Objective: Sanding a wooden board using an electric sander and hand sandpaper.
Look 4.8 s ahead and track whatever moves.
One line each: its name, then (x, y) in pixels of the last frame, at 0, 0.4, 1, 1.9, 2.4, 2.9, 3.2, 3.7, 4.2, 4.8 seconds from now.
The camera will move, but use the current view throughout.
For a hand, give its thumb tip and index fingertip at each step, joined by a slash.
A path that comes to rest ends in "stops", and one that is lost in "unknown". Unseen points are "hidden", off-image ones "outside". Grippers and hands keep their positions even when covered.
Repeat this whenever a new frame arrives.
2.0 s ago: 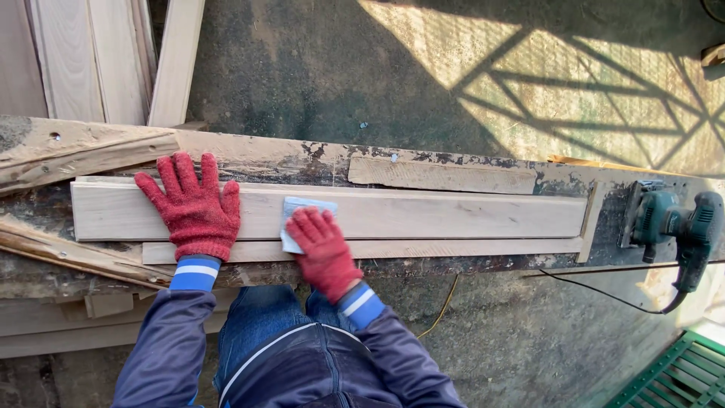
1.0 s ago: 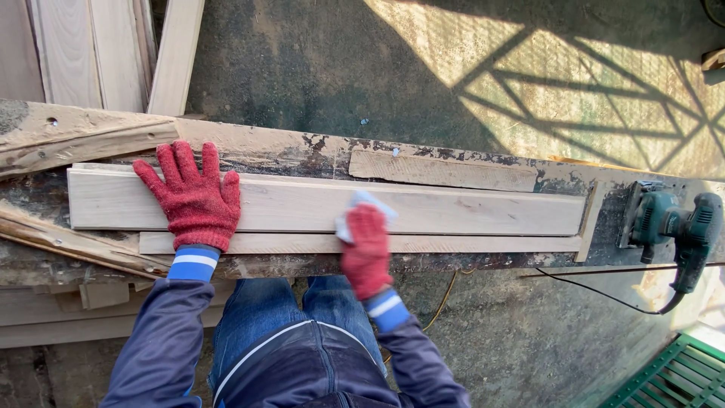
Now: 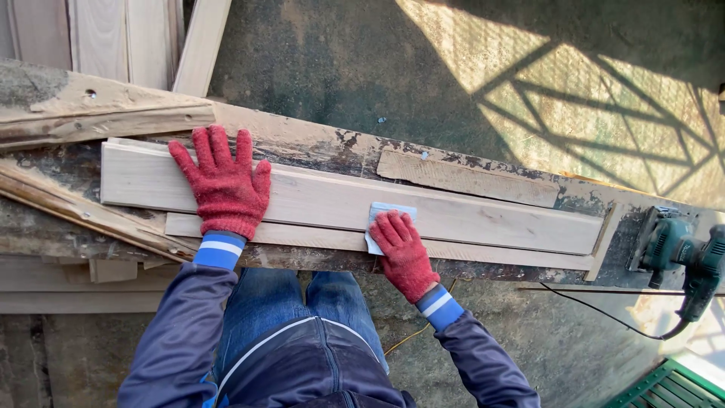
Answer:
light blue sandpaper piece: (390, 223) (359, 220) (377, 213) (486, 209) (530, 220) (459, 220) (584, 231) (600, 237) (563, 235) (516, 239)
left hand: (267, 163)/(243, 135) (266, 164)/(243, 135) (267, 164)/(243, 135) (271, 164)/(247, 133) (274, 162)/(255, 128) (430, 190)/(402, 162) (425, 190)/(399, 165) (435, 193)/(415, 160) (437, 193)/(407, 160) (433, 192)/(417, 161)
right hand: (383, 250)/(370, 225) (364, 245)/(343, 224) (366, 237)/(359, 218) (457, 214)/(472, 200) (506, 229)/(519, 215) (436, 244)/(444, 218) (557, 233)/(573, 223) (582, 245)/(589, 233) (538, 242)/(540, 233) (505, 254)/(505, 239)

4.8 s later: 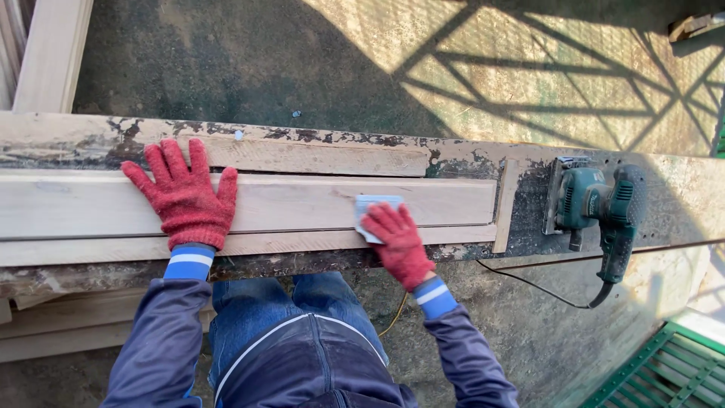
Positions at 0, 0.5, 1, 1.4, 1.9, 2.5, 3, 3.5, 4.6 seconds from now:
light blue sandpaper piece: (376, 213) (379, 212) (244, 220) (177, 227) (146, 226) (211, 220) (146, 228) outside outside
left hand: (234, 170)/(194, 134) (96, 164)/(28, 140) (82, 165)/(28, 132) (81, 162)/(38, 144) (62, 165)/(32, 145) (60, 175)/(48, 147) outside outside outside
right hand: (370, 233)/(359, 215) (383, 230)/(379, 221) (252, 234)/(244, 220) (176, 240)/(185, 232) (140, 240)/(154, 232) (209, 235)/(217, 230) (145, 241)/(159, 235) outside outside

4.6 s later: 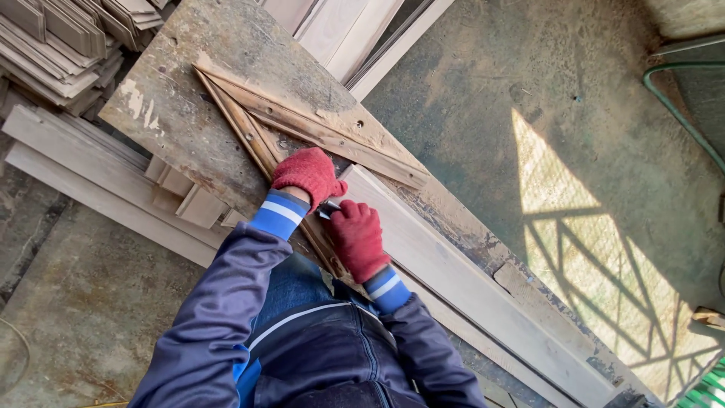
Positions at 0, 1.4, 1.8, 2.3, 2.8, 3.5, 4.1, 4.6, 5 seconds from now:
light blue sandpaper piece: (328, 210) (349, 169) (374, 178) (480, 274) (497, 294) (527, 321) (526, 317) (548, 337) (542, 337)
left hand: (340, 183)/(320, 174) (388, 261)/(394, 237) (398, 258)/(401, 231) (407, 259)/(410, 235) (415, 268)/(415, 243) (483, 272)/(486, 249) (480, 270)/(483, 245) (482, 271)/(486, 245) (476, 272)/(481, 244)
right hand: (334, 221)/(336, 218) (346, 184)/(357, 174) (375, 185)/(375, 176) (477, 288)/(481, 283) (502, 307)/(500, 307) (524, 332)/(528, 324) (523, 320)/(527, 321) (545, 346)/(550, 346) (538, 342)/(544, 346)

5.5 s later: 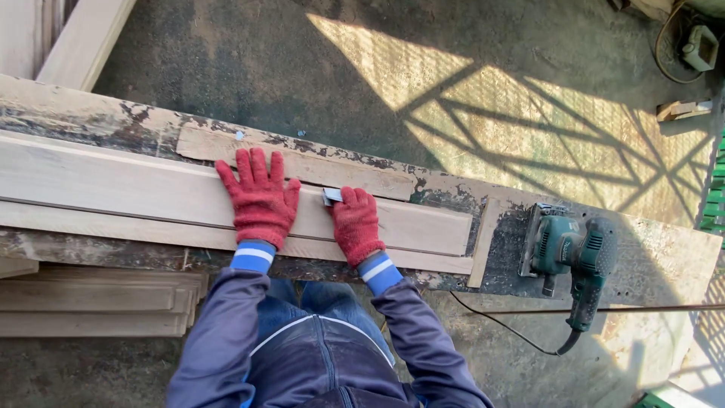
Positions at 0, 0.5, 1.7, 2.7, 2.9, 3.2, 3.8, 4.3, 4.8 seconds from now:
light blue sandpaper piece: (332, 196) (393, 206) (415, 246) (314, 234) (360, 238) (484, 252) (481, 213) (483, 204) (481, 205)
left hand: (298, 183)/(276, 154) (298, 180)/(277, 154) (295, 179)/(277, 154) (296, 180)/(283, 156) (301, 180)/(289, 145) (304, 184)/(290, 151) stops
right hand: (331, 206)/(341, 209) (390, 212)/(397, 204) (411, 255)/(410, 247) (320, 235)/(323, 239) (367, 244)/(370, 241) (482, 263)/(485, 259) (475, 217)/(475, 219) (475, 210)/(477, 212) (473, 207)/(476, 210)

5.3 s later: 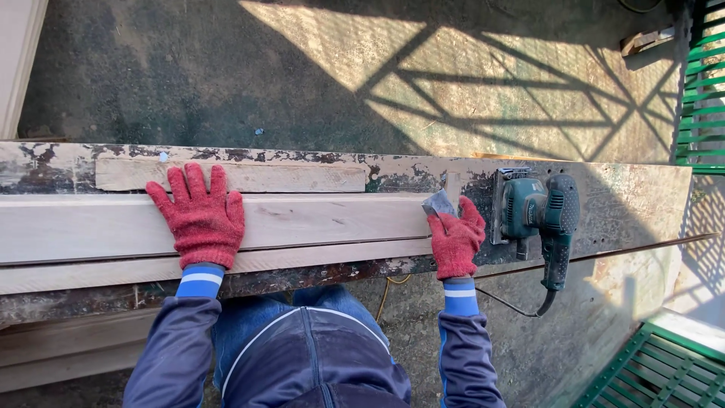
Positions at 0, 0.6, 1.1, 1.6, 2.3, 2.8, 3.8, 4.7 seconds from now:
light blue sandpaper piece: (439, 205) (359, 218) (352, 218) (346, 233) (373, 229) (394, 220) (391, 208) (394, 213)
left hand: (236, 193)/(216, 171) (237, 193)/(216, 170) (237, 193)/(216, 171) (240, 196)/(216, 168) (240, 196)/(217, 167) (318, 196)/(313, 166) (351, 195)/(341, 171) (351, 195)/(341, 170)
right hand: (430, 216)/(435, 217) (330, 239)/(336, 214) (319, 237)/(334, 209) (325, 254)/(327, 229) (355, 250)/(363, 222) (373, 234)/(383, 215) (382, 231)/(376, 206) (385, 236)/(380, 212)

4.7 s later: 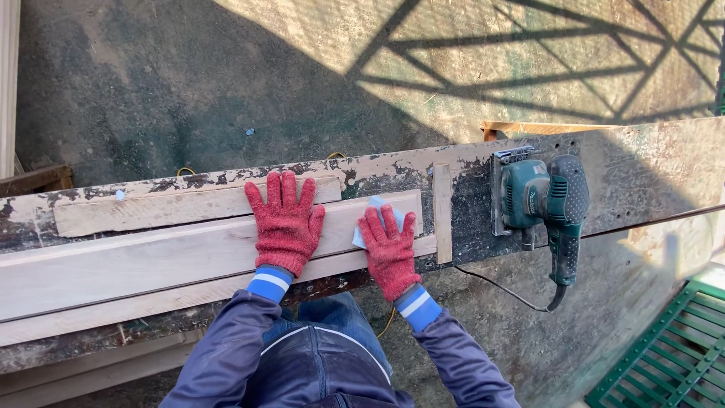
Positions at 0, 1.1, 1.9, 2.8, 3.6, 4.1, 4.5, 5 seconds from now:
light blue sandpaper piece: (377, 220) (373, 220) (229, 247) (323, 218) (352, 217) (345, 219) (336, 227) (377, 212)
left hand: (323, 210)/(311, 183) (319, 209)/(310, 183) (100, 238)/(70, 213) (105, 236)/(73, 210) stops
right hand: (371, 245)/(361, 221) (350, 238)/(357, 217) (187, 278)/(208, 241) (302, 233)/(316, 206) (336, 231)/(356, 215) (323, 233)/(346, 214) (312, 243)/(334, 222) (361, 220)/(381, 208)

